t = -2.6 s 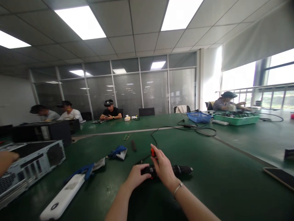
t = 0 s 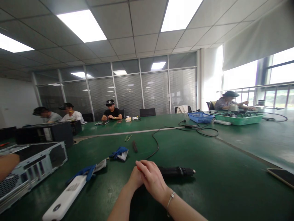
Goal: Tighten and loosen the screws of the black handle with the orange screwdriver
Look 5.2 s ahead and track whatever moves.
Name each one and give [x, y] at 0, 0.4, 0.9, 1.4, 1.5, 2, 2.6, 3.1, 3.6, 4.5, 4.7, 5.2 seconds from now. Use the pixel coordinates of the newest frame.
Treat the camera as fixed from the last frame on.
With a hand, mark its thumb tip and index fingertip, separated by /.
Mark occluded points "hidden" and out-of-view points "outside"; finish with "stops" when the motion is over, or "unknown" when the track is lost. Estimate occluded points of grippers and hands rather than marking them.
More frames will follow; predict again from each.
orange screwdriver: hidden hidden hidden hidden hidden hidden hidden hidden [144, 167] [162, 196] [167, 190] [167, 190]
left hand: [147, 171]/[151, 170] [148, 170]/[151, 170] [148, 171]/[151, 170] [148, 173]/[150, 171] [147, 171]/[150, 170] [147, 171]/[150, 170] [148, 172]/[151, 170] [148, 172]/[151, 171] [148, 172]/[149, 175] [152, 179]/[152, 166] stops
right hand: [143, 171]/[136, 161] [144, 171]/[136, 161] [145, 170]/[137, 160] [146, 169]/[138, 159] [145, 171]/[137, 161] [144, 171]/[136, 161] [145, 170]/[138, 160] [145, 169]/[137, 159] [147, 173]/[144, 162] [162, 196]/[153, 184] [169, 170]/[165, 166] [174, 178]/[171, 169]

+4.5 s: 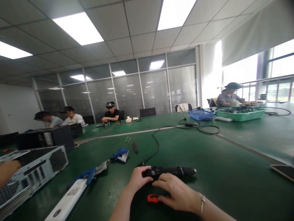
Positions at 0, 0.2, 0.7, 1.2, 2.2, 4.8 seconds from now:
orange screwdriver: [162, 199] [166, 192] stops
left hand: [152, 181]/[152, 168] [152, 181]/[152, 167] [153, 181]/[153, 168] [153, 180]/[153, 168] [148, 167]/[149, 164] [151, 176]/[154, 174]
right hand: [162, 198]/[152, 187] [168, 172]/[165, 167] [174, 179]/[171, 170] stops

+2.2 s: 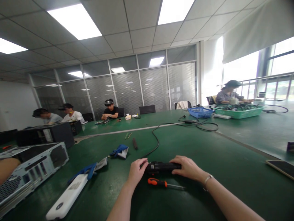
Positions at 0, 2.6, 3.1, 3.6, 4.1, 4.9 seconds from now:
black corded electric driver body: [166, 169] hidden [240, 153] stops
black handle cover shell: [163, 166] hidden [217, 151] [218, 152] [217, 151] [186, 155]
left hand: [147, 162]/[149, 160] [151, 171]/[153, 169] [150, 172]/[153, 169] [150, 172]/[153, 169] [151, 172]/[153, 169] [151, 173]/[153, 166]

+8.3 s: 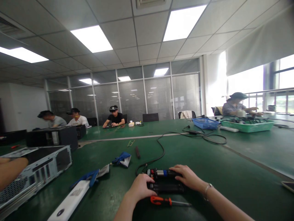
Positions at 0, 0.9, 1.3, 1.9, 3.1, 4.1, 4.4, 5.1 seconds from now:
black handle cover shell: [166, 188] [167, 187] [166, 176] [164, 171] [164, 171] [163, 170] [164, 173] [164, 173]
left hand: [157, 197]/[156, 183] [158, 196]/[157, 180] [157, 184]/[156, 172] [151, 181]/[151, 166] [150, 178]/[152, 166] [151, 177]/[152, 165] [154, 179]/[154, 168] [153, 177]/[154, 168]
right hand: [176, 177]/[169, 169] [179, 174]/[176, 172] [177, 184]/[171, 172] [173, 176]/[170, 168] [175, 176]/[170, 167] [174, 174]/[169, 167] [177, 177]/[171, 170] [177, 178]/[171, 171]

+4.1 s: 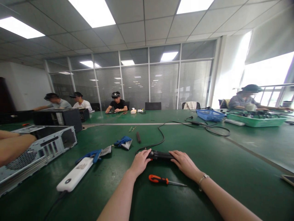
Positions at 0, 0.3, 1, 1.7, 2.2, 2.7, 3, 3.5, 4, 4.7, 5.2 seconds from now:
orange screwdriver: [167, 181] [167, 181] [167, 181] [167, 181] [167, 181] [164, 181] [162, 152] [165, 158] [158, 160] stops
black corded electric driver body: [165, 157] [166, 160] [166, 161] [166, 164] [167, 163] [168, 163] [159, 163] [160, 163] [180, 165] stops
black handle cover shell: [162, 155] [163, 157] [163, 158] [163, 161] [163, 161] [165, 161] [157, 160] [158, 160] [153, 160] stops
left hand: [150, 160]/[152, 150] [152, 162]/[154, 152] [152, 160]/[153, 152] [151, 166]/[152, 159] [152, 166]/[155, 156] stops
right hand: [172, 159]/[168, 153] [175, 162]/[170, 155] [175, 163]/[170, 156] [175, 167]/[170, 159] [175, 165]/[171, 159] [161, 184]/[159, 178] [161, 154]/[162, 138] [164, 161]/[165, 149] [160, 163]/[155, 154] stops

